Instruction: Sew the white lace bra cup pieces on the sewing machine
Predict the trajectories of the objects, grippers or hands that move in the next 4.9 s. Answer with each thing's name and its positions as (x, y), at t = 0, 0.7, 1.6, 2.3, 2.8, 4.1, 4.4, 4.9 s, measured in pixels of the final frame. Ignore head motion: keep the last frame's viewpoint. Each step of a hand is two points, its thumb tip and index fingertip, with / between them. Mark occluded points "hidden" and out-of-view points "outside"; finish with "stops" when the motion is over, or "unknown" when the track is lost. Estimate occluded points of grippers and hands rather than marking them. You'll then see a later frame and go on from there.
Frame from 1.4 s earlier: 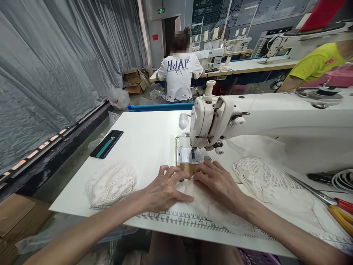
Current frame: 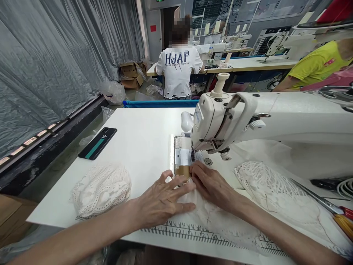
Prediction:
white lace bra cup piece: (208, 212) (200, 179) (203, 161) (205, 163) (208, 166) (208, 162) stops
left hand: (178, 202)/(197, 206) (182, 183)/(200, 187) (188, 165)/(197, 162) stops
right hand: (195, 175)/(191, 178) (200, 185)/(200, 171) (204, 163)/(200, 157) (207, 185)/(208, 182) (209, 190)/(210, 186) (206, 193)/(207, 183) (208, 196)/(203, 180) (209, 193)/(204, 181)

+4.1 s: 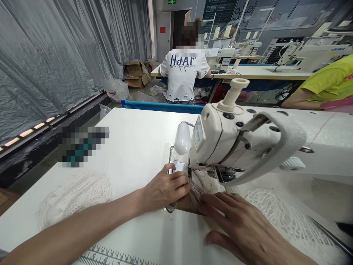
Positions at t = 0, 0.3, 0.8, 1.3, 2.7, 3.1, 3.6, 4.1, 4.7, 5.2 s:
white lace bra cup piece: (205, 185) (205, 186) (205, 186) (204, 178) hidden hidden hidden outside outside outside
left hand: (183, 185)/(191, 186) (184, 185)/(191, 186) (182, 184)/(190, 185) (179, 178)/(189, 176) unknown
right hand: (200, 230)/(202, 212) (202, 235)/(197, 208) (203, 233)/(198, 210) (201, 208)/(197, 189) unknown

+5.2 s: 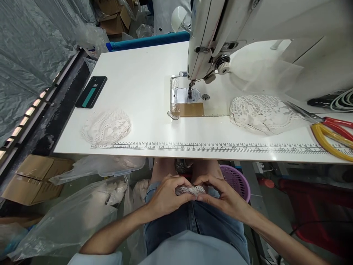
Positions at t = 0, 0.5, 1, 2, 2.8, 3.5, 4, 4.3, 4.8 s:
white lace bra cup piece: (191, 191) (189, 193) (190, 194) (191, 191) (196, 188) (184, 173) (181, 123) (178, 118) (182, 104)
left hand: (193, 195)/(192, 191) (195, 197)/(192, 193) (196, 198)/(192, 192) (191, 190)/(183, 191) (194, 186)/(190, 188) (186, 153)/(181, 156) (192, 107)/(188, 108) (189, 103)/(184, 99) (187, 108)/(186, 108)
right hand: (198, 195)/(194, 187) (197, 190)/(196, 191) (199, 191)/(199, 196) (198, 200)/(196, 195) (195, 190)/(200, 198) (186, 159)/(206, 165) (216, 102)/(199, 107) (207, 104)/(194, 108) (199, 112)/(192, 110)

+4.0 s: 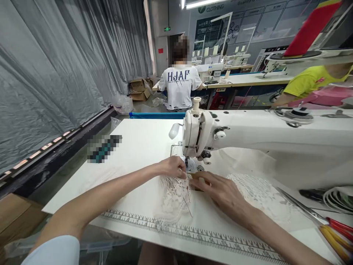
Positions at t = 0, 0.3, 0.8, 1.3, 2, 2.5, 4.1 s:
white lace bra cup piece: (175, 197) (173, 189) (178, 174) (175, 160) (175, 158) (171, 156) outside
left hand: (187, 179)/(183, 178) (184, 173)/(180, 169) (183, 178)/(181, 177) (183, 177)/(183, 163) (181, 174)/(186, 179) (180, 171)/(182, 176) outside
right hand: (206, 183)/(192, 183) (199, 182)/(188, 182) (192, 189)/(186, 183) (191, 185)/(184, 176) (194, 182)/(186, 178) (191, 184)/(185, 174) outside

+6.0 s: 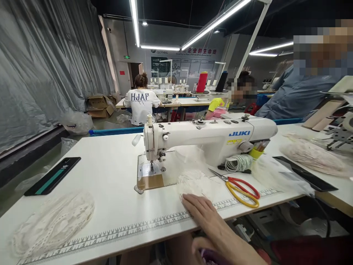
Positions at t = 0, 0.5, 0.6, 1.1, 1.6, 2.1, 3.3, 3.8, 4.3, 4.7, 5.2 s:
white lace bra cup piece: (196, 188) outside outside outside outside outside outside outside outside outside outside
right hand: (188, 238)/(182, 200) outside outside outside outside outside outside outside outside outside outside

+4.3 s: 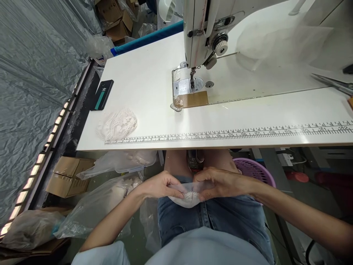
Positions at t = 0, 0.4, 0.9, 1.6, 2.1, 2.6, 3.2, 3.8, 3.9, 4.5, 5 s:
white lace bra cup piece: (188, 193) (186, 187) (186, 191) (189, 191) (189, 191) (192, 191) (191, 192) (183, 186) (182, 187) (185, 192) (188, 192)
white lace bra cup piece: (188, 197) (187, 191) (187, 195) (190, 196) (190, 195) (193, 194) (191, 199) (182, 192) (181, 193) (186, 198) (188, 197)
left hand: (186, 199)/(189, 194) (183, 196)/(182, 194) (184, 200)/(183, 195) (183, 202)/(186, 196) (184, 199)/(188, 191) (190, 203)/(193, 195) (179, 195)/(173, 194) (170, 191)/(164, 191) (170, 192)/(164, 192) (173, 196)/(176, 195) (175, 197)/(182, 196)
right hand: (199, 199)/(197, 197) (198, 193)/(201, 193) (195, 197)/(197, 197) (200, 192)/(200, 194) (198, 194)/(200, 195) (199, 195)/(198, 198) (215, 198)/(207, 192) (205, 192)/(196, 184) (203, 188)/(197, 187) (204, 188)/(197, 192) (207, 194)/(201, 194)

